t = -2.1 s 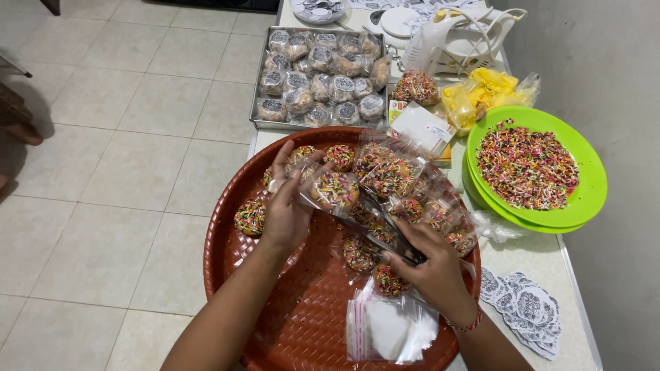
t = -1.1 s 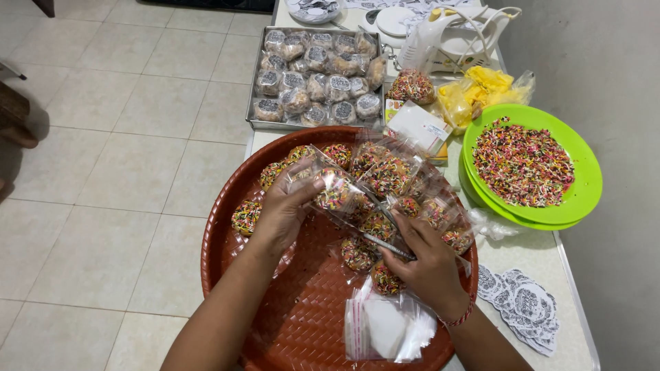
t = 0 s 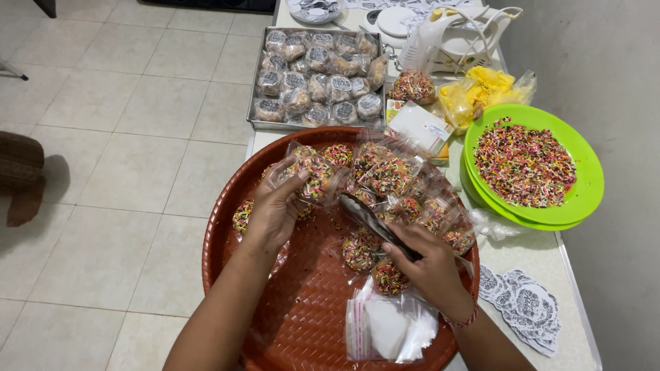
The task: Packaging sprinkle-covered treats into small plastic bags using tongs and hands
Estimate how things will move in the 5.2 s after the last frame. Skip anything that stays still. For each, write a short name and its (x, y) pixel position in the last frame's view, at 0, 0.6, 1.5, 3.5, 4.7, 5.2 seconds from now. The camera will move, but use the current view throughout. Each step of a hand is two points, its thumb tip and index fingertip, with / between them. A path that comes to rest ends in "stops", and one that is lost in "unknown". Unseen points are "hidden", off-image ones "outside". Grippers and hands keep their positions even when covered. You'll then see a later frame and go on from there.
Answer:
metal tongs: (377, 225) (374, 225) (375, 223) (371, 311) stops
sprinkle treat in a clear bag: (313, 177) (319, 183) (306, 177) (367, 254) (428, 227) (428, 227)
left hand: (306, 174)/(295, 158) (319, 182)/(308, 160) (318, 184)/(304, 161) (48, 294)/(67, 248) unknown
right hand: (387, 248)/(387, 220) (389, 247)/(383, 229) (388, 249)/(385, 223) (372, 275)/(372, 262) (450, 219)/(454, 195) (381, 307)/(386, 231)

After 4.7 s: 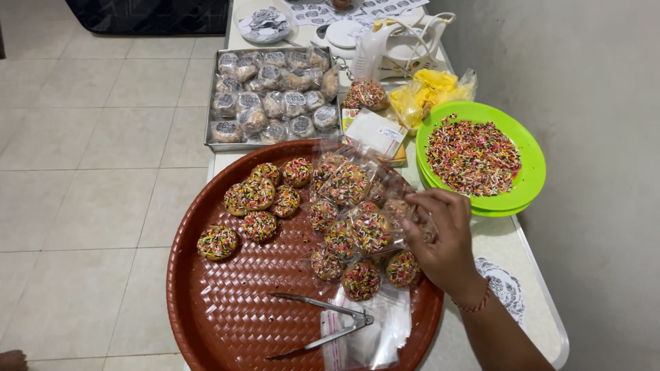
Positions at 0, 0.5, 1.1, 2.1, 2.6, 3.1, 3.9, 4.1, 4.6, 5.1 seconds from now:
bundle of plastic bags tied with a black band: hidden (327, 288) (339, 266) (348, 304) (341, 311) (337, 309) (350, 310) (353, 312) (367, 308) (369, 293)
right hand: (406, 221)/(408, 198) (345, 318)/(347, 240) (371, 264)/(376, 223) (384, 272)/(380, 253) (373, 286)/(358, 262) (374, 283)/(365, 263) (382, 277)/(369, 261) (388, 270)/(377, 260) (393, 259)/(385, 254) (414, 243)/(412, 233)

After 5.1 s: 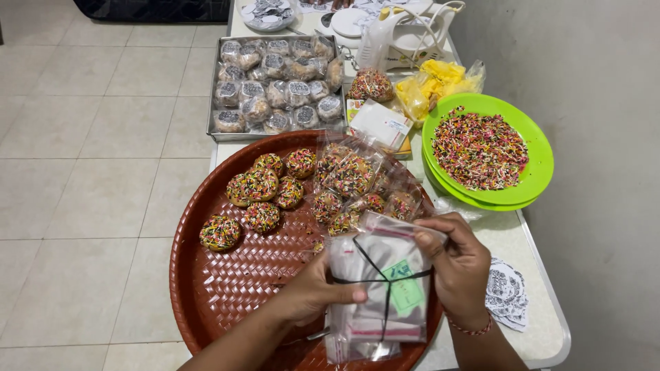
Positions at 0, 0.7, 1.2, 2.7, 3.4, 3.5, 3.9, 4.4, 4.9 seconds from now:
bundle of plastic bags tied with a black band: (375, 283) (374, 276) (356, 246) (373, 135) stops
flat pack of plastic bags with a green label: (397, 258) (400, 247) (516, 200) (517, 154) (378, 108) stops
left hand: (362, 293)/(360, 247) (364, 302)/(345, 229) (337, 252)/(317, 188) (310, 157)/(314, 153) (248, 210)/(251, 229) (250, 211)/(252, 236) (280, 235)/(269, 214) (282, 237)/(274, 205) (277, 228)/(280, 222)
right hand: (419, 233)/(418, 224) (427, 233)/(428, 217) (565, 205)/(560, 178) (532, 162)/(566, 141) (389, 110)/(398, 76) (391, 125)/(396, 91) (405, 325)/(399, 324) (383, 325)/(385, 313) (396, 320)/(400, 318)

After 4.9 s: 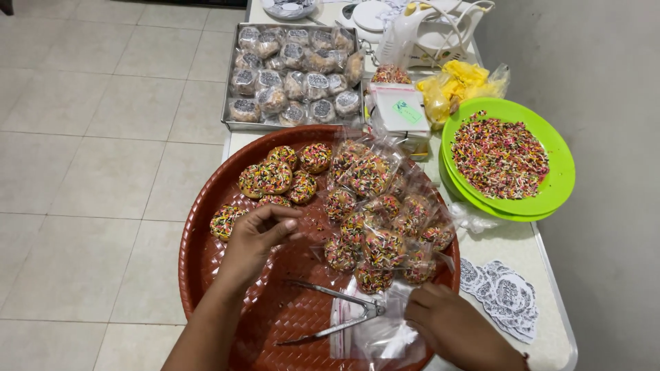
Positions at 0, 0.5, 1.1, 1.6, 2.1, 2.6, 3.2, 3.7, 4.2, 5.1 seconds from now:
sprinkle treat in a clear bag: (384, 248) (384, 248) (384, 248) (349, 281) (444, 204) (423, 194) (422, 185) stops
small clear plastic bag: (390, 325) (377, 239) (353, 224) (287, 189) (290, 205) (310, 215) (348, 227) (351, 263) (344, 263) (345, 271)
left hand: (295, 223)/(297, 216) (290, 214)/(283, 234) (334, 223)/(331, 223) (292, 202)/(291, 206) (288, 221)/(283, 218) (301, 222)/(297, 217) (329, 240)/(328, 236) (344, 246)/(349, 246) (345, 244)/(336, 245) (346, 255)/(350, 255)
right hand: (406, 323)/(410, 321) (407, 257)/(400, 255) (382, 265)/(377, 257) (370, 286)/(377, 287) (486, 171)/(482, 178) (418, 159)/(408, 163) (387, 225)/(383, 198) (362, 245)/(365, 224) (367, 241)/(362, 227) (360, 269)/(360, 259)

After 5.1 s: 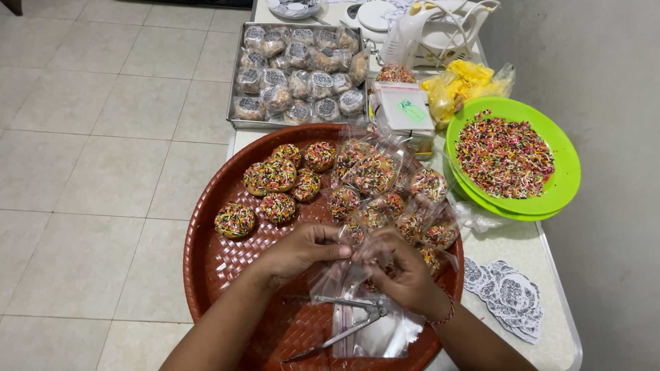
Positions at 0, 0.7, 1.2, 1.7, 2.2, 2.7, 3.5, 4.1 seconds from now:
metal tongs: (340, 321) (340, 321) (340, 321) (340, 321) (340, 321) (325, 321) (323, 320) (327, 316)
small clear plastic bag: (349, 270) (352, 267) (365, 264) (379, 261) (357, 244) (244, 182) (232, 185) (231, 185)
left hand: (349, 255)/(353, 254) (370, 279)/(371, 233) (370, 259)/(377, 242) (387, 281)/(378, 229) (337, 218)/(325, 194) (209, 179)/(213, 174) (193, 184)/(203, 172) (195, 184)/(204, 172)
right hand: (363, 268)/(363, 259) (356, 270)/(354, 259) (357, 279)/(355, 263) (347, 273)/(345, 239) (340, 286)/(336, 240) (343, 336)/(335, 297) (354, 334)/(335, 303) (348, 343)/(325, 288)

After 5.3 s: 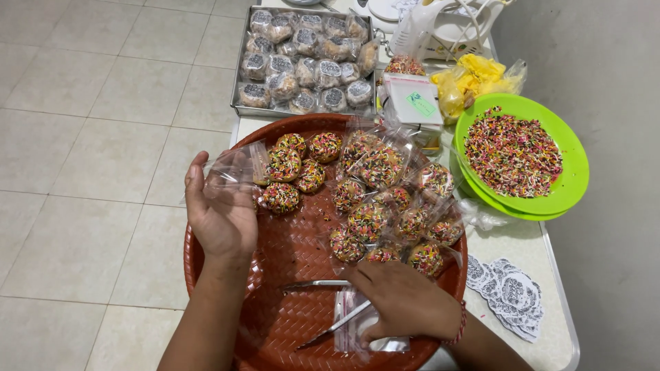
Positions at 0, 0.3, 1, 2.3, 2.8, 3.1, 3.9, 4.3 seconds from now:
metal tongs: (340, 303) (345, 277) (343, 184) (379, 224) stops
small clear plastic bag: (235, 170) (235, 170) (237, 171) (279, 185) (298, 194) (303, 199) (312, 187) (315, 187)
round sprinkle-covered treat: (284, 164) (284, 164) (284, 164) (323, 206) (325, 199) (321, 204) (320, 186) (317, 185)
left hand: (194, 169)/(204, 157) (194, 170)/(202, 157) (205, 169)/(225, 158) (246, 179)/(253, 148) (277, 202)/(269, 150) (289, 205)/(277, 152) (301, 179)/(274, 158) (315, 191)/(286, 158)
right hand: (363, 341)/(342, 272) (354, 300)/(354, 254) (348, 206)/(357, 173) (399, 247)/(400, 210) (400, 245)/(403, 210) (393, 247)/(397, 211) (382, 242)/(397, 209) (380, 244)/(396, 214)

